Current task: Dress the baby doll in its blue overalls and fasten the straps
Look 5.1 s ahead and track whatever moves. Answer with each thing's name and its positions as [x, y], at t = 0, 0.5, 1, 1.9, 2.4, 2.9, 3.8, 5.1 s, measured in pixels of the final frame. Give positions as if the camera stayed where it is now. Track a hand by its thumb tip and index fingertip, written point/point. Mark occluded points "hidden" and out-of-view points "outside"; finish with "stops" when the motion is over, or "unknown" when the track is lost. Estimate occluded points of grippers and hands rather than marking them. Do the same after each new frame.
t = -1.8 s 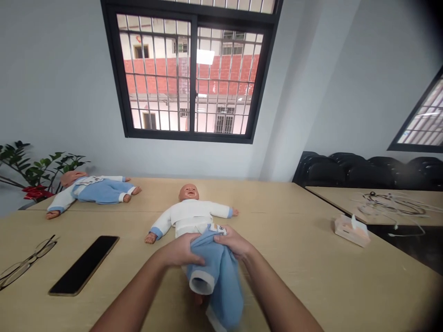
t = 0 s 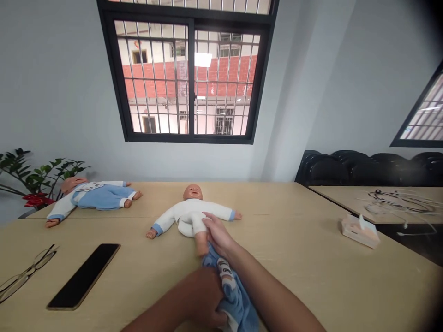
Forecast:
baby doll in white top: [193, 217] [194, 220] [195, 218] [196, 216] [195, 214] [196, 212] [199, 224] [195, 223]
blue doll overalls: [230, 291] [228, 289] [209, 279] [202, 267] [200, 259] [203, 256] [205, 252] [205, 257]
left hand: [227, 323]/[224, 306] [206, 281]/[215, 278] [186, 248]/[194, 236] [187, 237]/[193, 230] [185, 234]/[192, 219] [183, 233]/[184, 219] [183, 315]/[177, 310] [200, 242]/[201, 231]
right hand: [202, 218]/[201, 212] [203, 246]/[197, 230] unknown

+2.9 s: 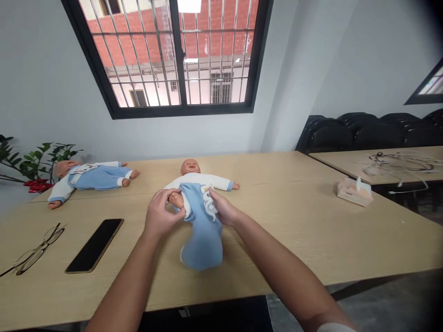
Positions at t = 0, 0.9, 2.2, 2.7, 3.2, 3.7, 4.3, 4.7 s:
baby doll in white top: [192, 184] [197, 195] stops
left hand: [180, 205]/[180, 192] [187, 270]/[181, 267] [198, 212]/[199, 202] [196, 211]/[196, 201] [190, 203]/[194, 196] [198, 210]/[200, 201] [199, 214]/[195, 195] [203, 217]/[202, 203]
right hand: [203, 190]/[195, 199] [206, 196]/[200, 190] [209, 192]/[209, 198] [205, 205]/[202, 204] [204, 209]/[196, 207] [205, 200]/[199, 198] [215, 224]/[219, 225] [220, 203]/[217, 204]

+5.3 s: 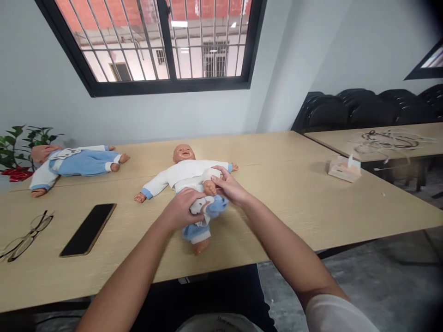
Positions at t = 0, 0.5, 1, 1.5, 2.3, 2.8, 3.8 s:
blue doll overalls: [205, 210] [202, 200] [206, 198] [206, 194] [198, 197] [202, 200] [202, 193]
left hand: [204, 214]/[208, 199] [192, 190]/[193, 193] [203, 201]/[204, 181] [201, 199]/[197, 186] [226, 235]/[229, 216] [188, 201]/[181, 194] [174, 191]/[173, 193]
right hand: [211, 177]/[211, 168] [205, 185]/[209, 173] [204, 180]/[201, 177] [213, 179]/[206, 175] [208, 192]/[209, 174] [202, 225]/[204, 222] [227, 232]/[228, 228]

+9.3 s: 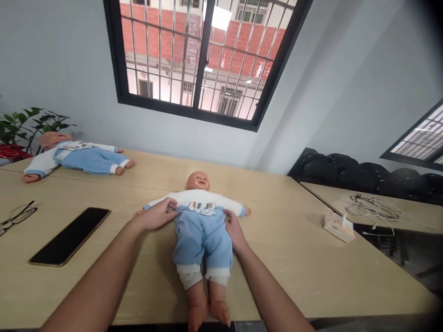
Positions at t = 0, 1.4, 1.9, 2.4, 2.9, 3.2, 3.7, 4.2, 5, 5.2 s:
blue doll overalls: [202, 232] [200, 232] [200, 231] [201, 231] [202, 230] [201, 230] [199, 230] [200, 235] [211, 237] [212, 234]

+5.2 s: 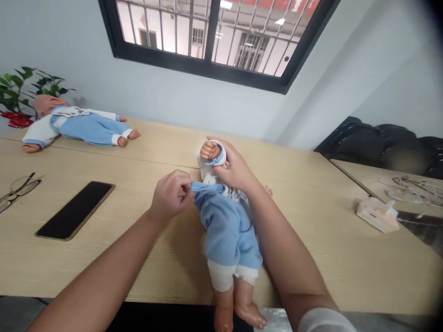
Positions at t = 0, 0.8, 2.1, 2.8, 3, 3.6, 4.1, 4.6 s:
baby doll in white top: [221, 196] [227, 199] [223, 198] [224, 205] [222, 206] [220, 203] [216, 199] [214, 194]
blue doll overalls: [228, 224] [232, 226] [228, 226] [223, 241] [224, 242] [221, 238] [219, 235] [221, 230]
left hand: [191, 186]/[189, 189] [203, 189]/[198, 200] [189, 181]/[192, 185] [183, 177]/[185, 172] [190, 176]/[187, 172] [195, 200]/[193, 173] [196, 203]/[188, 183] [181, 205]/[189, 192]
right hand: [214, 165]/[207, 141] [219, 163]/[211, 144] [224, 170]/[208, 162] [191, 185]/[189, 186] [195, 173]/[194, 180] [203, 178]/[204, 179] [188, 165]/[194, 173] [192, 161]/[200, 166]

